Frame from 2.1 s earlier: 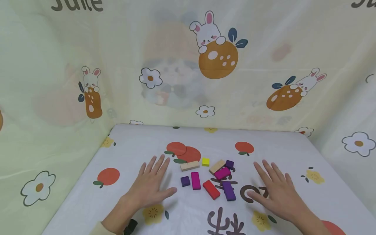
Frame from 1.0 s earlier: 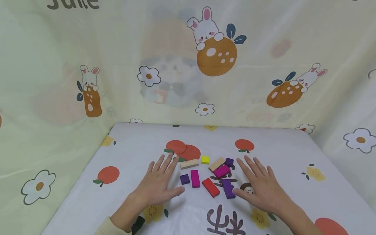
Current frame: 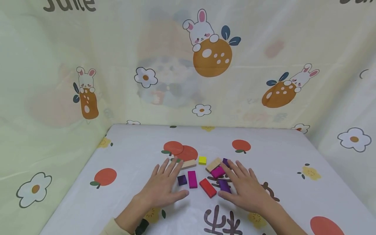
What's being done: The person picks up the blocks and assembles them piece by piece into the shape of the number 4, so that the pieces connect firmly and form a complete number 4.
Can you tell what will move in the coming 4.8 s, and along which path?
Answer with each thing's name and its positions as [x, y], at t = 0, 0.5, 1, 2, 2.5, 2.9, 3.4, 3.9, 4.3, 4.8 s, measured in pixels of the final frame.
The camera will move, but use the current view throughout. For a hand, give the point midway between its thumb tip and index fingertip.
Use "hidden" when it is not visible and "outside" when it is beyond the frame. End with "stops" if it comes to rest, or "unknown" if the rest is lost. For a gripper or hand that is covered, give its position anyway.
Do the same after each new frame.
red rectangular block: [208, 188] [208, 188] [208, 188] [208, 188] [207, 189] [207, 190] [209, 193] [210, 205] [208, 210] [207, 212]
right hand: [224, 175] [221, 179] [216, 182] [209, 188] [211, 188] [211, 188] [212, 191] [212, 202] [210, 207] [209, 211]

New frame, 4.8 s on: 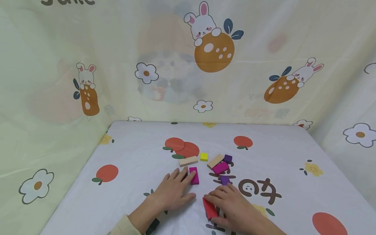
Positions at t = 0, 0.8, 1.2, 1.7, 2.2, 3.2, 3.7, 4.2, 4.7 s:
right hand: [212, 207] [214, 207] [214, 207] [214, 206] [214, 208] [214, 206] [218, 197] [221, 191] [226, 186]

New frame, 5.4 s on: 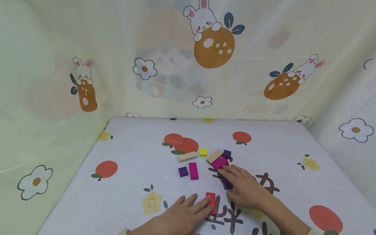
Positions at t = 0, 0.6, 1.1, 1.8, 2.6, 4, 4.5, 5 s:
long purple block: [226, 183] [225, 182] [225, 183] [224, 183] [218, 182] [209, 184] stops
right hand: [227, 179] [227, 181] [227, 180] [226, 180] [221, 180] [211, 184] stops

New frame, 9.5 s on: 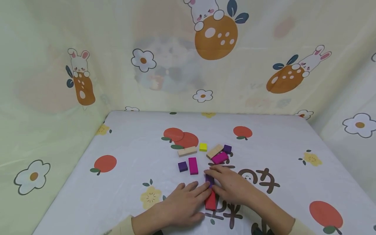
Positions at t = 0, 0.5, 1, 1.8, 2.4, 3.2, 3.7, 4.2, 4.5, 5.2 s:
right hand: [213, 178] [214, 171] [215, 164] [214, 153] [212, 150] [210, 151] [207, 150] stops

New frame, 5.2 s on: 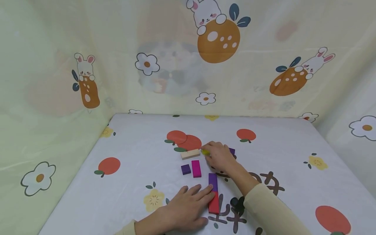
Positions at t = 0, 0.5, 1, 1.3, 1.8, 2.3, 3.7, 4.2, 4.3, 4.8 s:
small yellow cube: [206, 152] [206, 153] [207, 150] [208, 151] [207, 151] [207, 153] [210, 160] [211, 163] [211, 163] [211, 166]
right hand: [209, 151] [210, 152] [211, 148] [212, 148] [211, 149] [211, 151] [213, 158] [214, 161] [214, 162] [214, 165]

